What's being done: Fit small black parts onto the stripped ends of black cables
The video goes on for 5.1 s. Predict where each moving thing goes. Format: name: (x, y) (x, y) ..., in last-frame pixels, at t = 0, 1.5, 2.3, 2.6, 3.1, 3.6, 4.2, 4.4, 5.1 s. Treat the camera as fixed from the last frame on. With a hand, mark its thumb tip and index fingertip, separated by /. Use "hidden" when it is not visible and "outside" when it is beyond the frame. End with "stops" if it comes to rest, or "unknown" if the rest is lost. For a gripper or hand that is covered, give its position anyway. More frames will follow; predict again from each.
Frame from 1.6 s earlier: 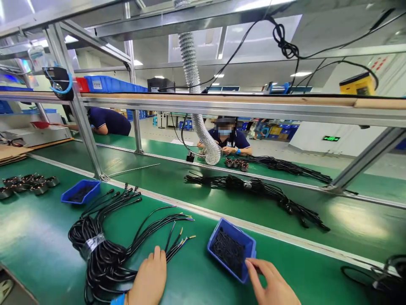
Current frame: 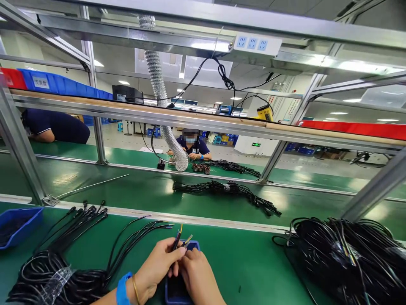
bunch of black cables with stripped ends: (176, 246) (173, 253) (176, 253) (176, 254) (177, 254) (177, 255) (177, 255) (176, 256) (176, 250)
left hand: (188, 250)/(185, 252) (185, 262)/(180, 264) (191, 258)/(182, 265) (193, 259)/(184, 265) (193, 261)/(182, 267) (194, 264)/(183, 268) (193, 263)/(185, 268) (191, 264)/(184, 267) (187, 253)/(185, 258)
right hand: (183, 260)/(178, 264) (195, 262)/(191, 264) (202, 254)/(197, 260) (193, 260)/(187, 266) (202, 262)/(193, 258) (198, 265)/(187, 264) (197, 259)/(195, 257) (194, 262)/(188, 260) (190, 291)/(191, 301)

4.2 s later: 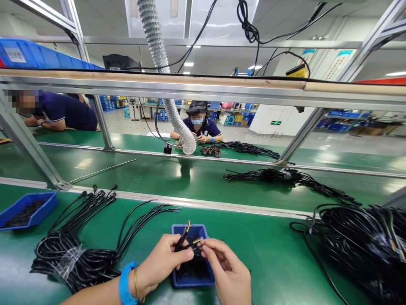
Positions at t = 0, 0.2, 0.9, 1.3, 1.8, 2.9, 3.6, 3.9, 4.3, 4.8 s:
left hand: (199, 252)/(191, 254) (197, 252)/(190, 254) (193, 242)/(191, 245) (189, 249)/(191, 254) (189, 255)/(197, 252) (192, 243)/(185, 246) (195, 252)/(188, 253) (195, 251)/(188, 252) (195, 252)/(187, 254) (190, 249)/(185, 248)
right hand: (204, 248)/(201, 245) (200, 250)/(194, 248) (196, 278)/(196, 288) (187, 250)/(182, 254) (193, 249)/(188, 252) (200, 250)/(189, 241) (197, 251)/(194, 248) (204, 248)/(199, 238) (203, 252)/(197, 242) (201, 247)/(202, 234)

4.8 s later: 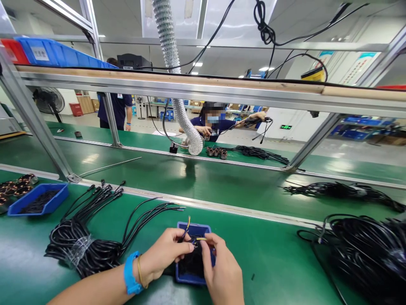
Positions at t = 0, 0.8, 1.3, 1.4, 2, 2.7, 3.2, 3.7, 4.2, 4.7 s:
bunch of black cables with stripped ends: (185, 239) (181, 239) (183, 242) (184, 242) (184, 243) (180, 239) (184, 233) (191, 247) (186, 242) (186, 243)
left hand: (195, 247)/(190, 245) (194, 255)/(185, 249) (195, 261)/(186, 253) (195, 262)/(186, 254) (197, 264)/(187, 256) (194, 260)/(187, 250) (196, 244)/(190, 242) (206, 258)/(205, 257) (198, 250)/(191, 248) (202, 254)/(195, 254)
right hand: (206, 245)/(207, 233) (205, 248)/(199, 239) (208, 252)/(203, 236) (208, 253)/(203, 235) (204, 255)/(197, 237) (197, 250)/(197, 248) (199, 289)/(198, 298) (190, 249)/(184, 255) (207, 245)/(204, 251) (203, 247)/(201, 256)

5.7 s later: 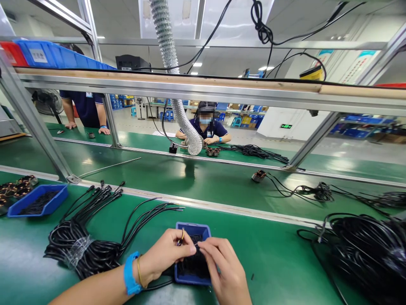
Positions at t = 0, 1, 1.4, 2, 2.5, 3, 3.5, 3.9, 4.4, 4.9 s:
bunch of black cables with stripped ends: (183, 242) (183, 242) (184, 244) (187, 263) (187, 244) stops
left hand: (198, 250)/(192, 251) (194, 252)/(193, 248) (191, 254)/(187, 247) (195, 272)/(199, 273) (197, 244)/(193, 248) (191, 247)/(189, 249) (196, 249)/(192, 251) stops
right hand: (208, 251)/(198, 245) (203, 250)/(197, 247) (198, 251)/(197, 255) (191, 248)/(187, 254) (195, 247)/(193, 251) (207, 242)/(201, 246) (203, 245)/(197, 251) (207, 242)/(201, 243) (204, 246)/(197, 244) (206, 247)/(197, 243)

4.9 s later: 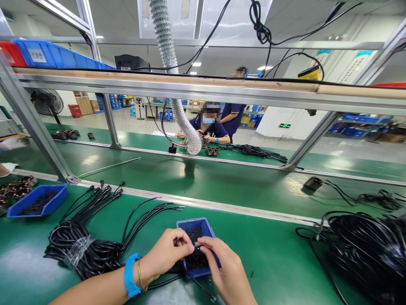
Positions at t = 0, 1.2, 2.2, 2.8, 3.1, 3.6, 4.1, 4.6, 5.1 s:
bunch of black cables with stripped ends: (185, 245) (185, 245) (179, 237) (181, 243) (178, 239) (181, 238) (184, 242) (188, 242) (189, 243)
left hand: (197, 248)/(193, 252) (194, 251)/(192, 252) (190, 237)/(191, 239) (187, 250)/(189, 244) (184, 246)/(186, 240) (186, 249)/(187, 240) (195, 245)/(190, 244) (194, 246)/(190, 244) (195, 249)/(191, 247)
right hand: (206, 246)/(197, 242) (201, 244)/(197, 240) (198, 284)/(201, 293) (197, 248)/(194, 251) (211, 234)/(202, 231) (205, 221)/(200, 221) (196, 243)/(194, 248) (200, 239)/(195, 240) (200, 239)/(197, 240)

